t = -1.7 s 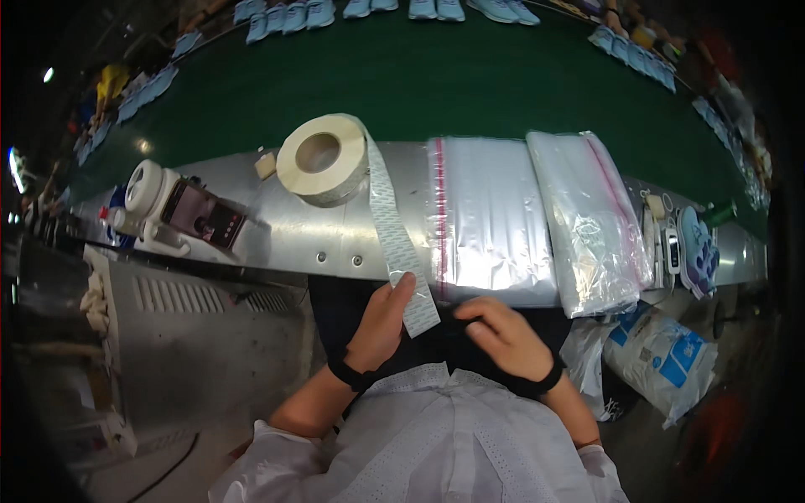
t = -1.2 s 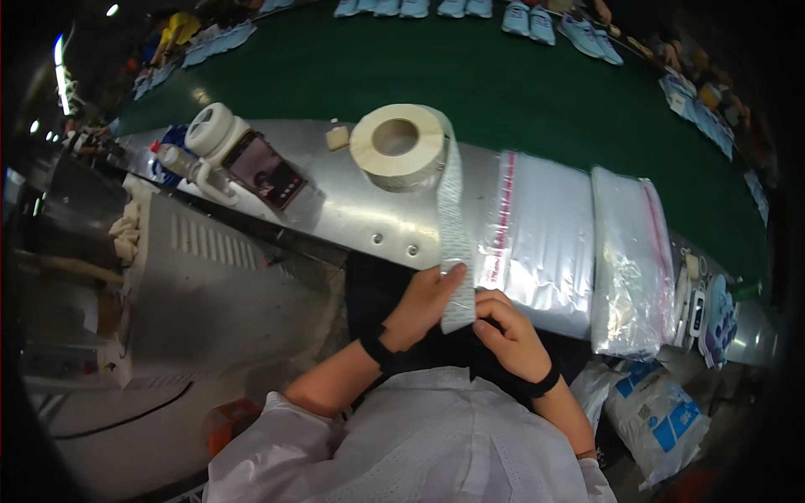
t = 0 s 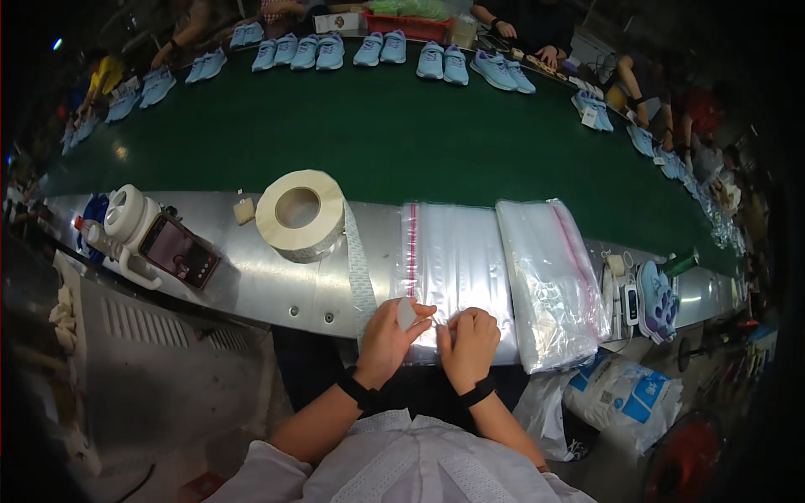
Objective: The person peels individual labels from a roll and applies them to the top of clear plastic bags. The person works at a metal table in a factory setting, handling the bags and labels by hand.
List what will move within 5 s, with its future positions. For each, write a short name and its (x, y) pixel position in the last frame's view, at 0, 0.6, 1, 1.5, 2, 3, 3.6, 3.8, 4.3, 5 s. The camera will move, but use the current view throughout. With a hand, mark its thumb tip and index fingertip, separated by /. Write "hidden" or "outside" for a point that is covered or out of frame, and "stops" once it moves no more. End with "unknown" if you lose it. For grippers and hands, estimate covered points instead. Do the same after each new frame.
small white label: hidden hidden hidden hidden hidden hidden (455, 322) (447, 310) (440, 302) hidden
clear plastic bag: (458, 279) (454, 267) (457, 281) (550, 278) stops
left hand: (394, 302)/(420, 306) (475, 292)/(470, 298) (384, 313)/(397, 322) (384, 357)/(388, 356) (386, 349)/(389, 343) (387, 338)/(385, 339) (439, 314)/(443, 305) (434, 301)/(443, 296) (428, 294)/(436, 299) (416, 303)/(428, 305)
right hand: (448, 326)/(458, 322) (496, 316)/(493, 317) (439, 358)/(444, 347) (608, 340)/(604, 350) (405, 367)/(405, 365) (391, 348)/(401, 348) (453, 327)/(464, 318) (461, 323)/(472, 320) (474, 317)/(479, 320) (446, 352)/(449, 334)

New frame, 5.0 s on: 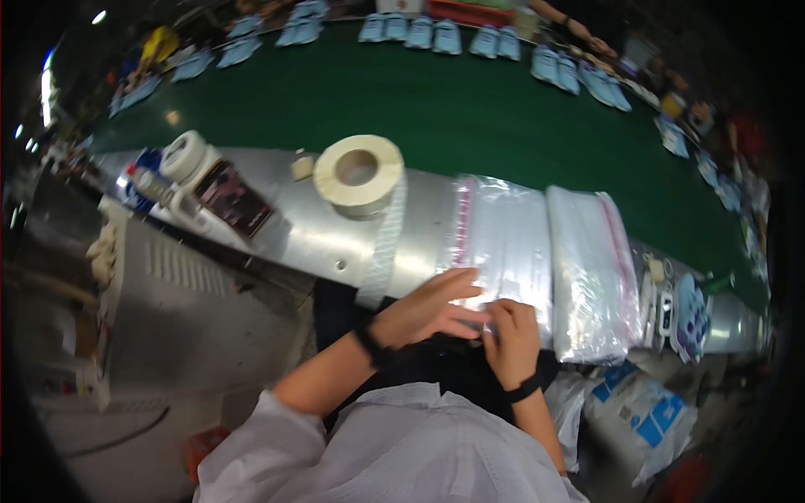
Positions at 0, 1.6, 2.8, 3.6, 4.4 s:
small white label: hidden hidden (440, 297) (514, 290) hidden
clear plastic bag: (501, 255) (596, 276) (596, 276) (596, 276) hidden
clear plastic bag: hidden (505, 260) (505, 260) (507, 248) (596, 270)
left hand: (469, 271)/(478, 278) (345, 233)/(347, 226) (424, 293)/(431, 289) (511, 276)/(523, 272) (347, 291)/(357, 291)
right hand: (488, 328)/(494, 310) (455, 375)/(464, 377) (463, 343)/(472, 346) (550, 296)/(546, 300) (561, 293)/(554, 299)

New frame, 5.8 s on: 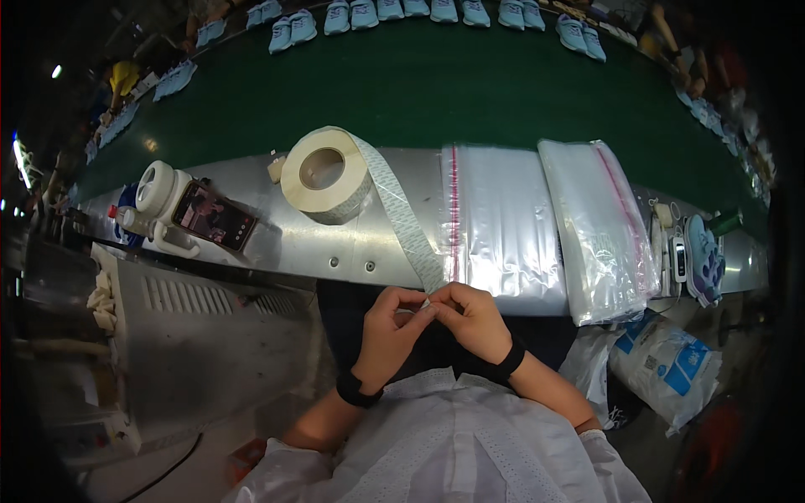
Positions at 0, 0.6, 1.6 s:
small white label: (426, 303) (417, 289) hidden
clear plastic bag: (502, 228) (502, 228) (501, 209)
left hand: (429, 309)/(424, 299) (403, 281)/(405, 279) (530, 226)/(538, 230)
right hand: (431, 306)/(432, 304) (446, 317)/(457, 319) (534, 257)/(532, 260)

